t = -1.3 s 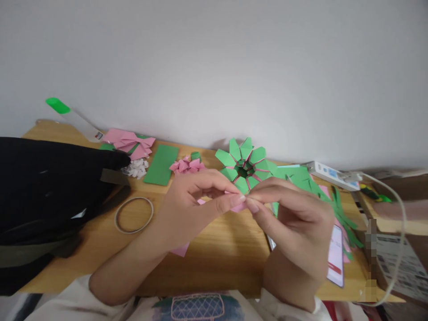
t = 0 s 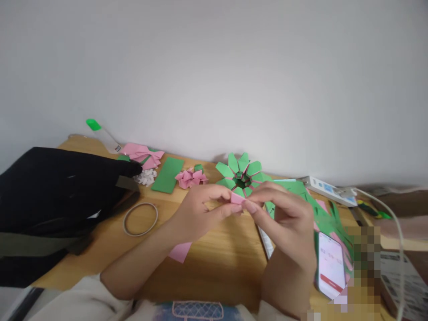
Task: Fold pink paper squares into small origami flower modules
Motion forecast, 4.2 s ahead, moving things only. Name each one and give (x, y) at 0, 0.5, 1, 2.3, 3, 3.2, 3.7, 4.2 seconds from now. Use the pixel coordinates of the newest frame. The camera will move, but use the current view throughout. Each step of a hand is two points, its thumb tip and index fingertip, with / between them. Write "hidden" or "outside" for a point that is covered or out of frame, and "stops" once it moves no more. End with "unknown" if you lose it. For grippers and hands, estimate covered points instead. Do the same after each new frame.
small folded pink origami module: (237, 199) (185, 183) hidden hidden hidden hidden hidden hidden
rectangular pink paper sheet: (181, 251) (181, 251) (181, 251) (213, 252) (226, 191) stops
left hand: (239, 204)/(240, 214) (193, 185)/(186, 191) unknown
right hand: (245, 203)/(243, 209) (257, 196)/(260, 213) (264, 202)/(269, 222) (235, 237)/(218, 233) (236, 190)/(236, 195) (243, 189)/(240, 191) (245, 189)/(245, 197) (245, 189)/(245, 199)

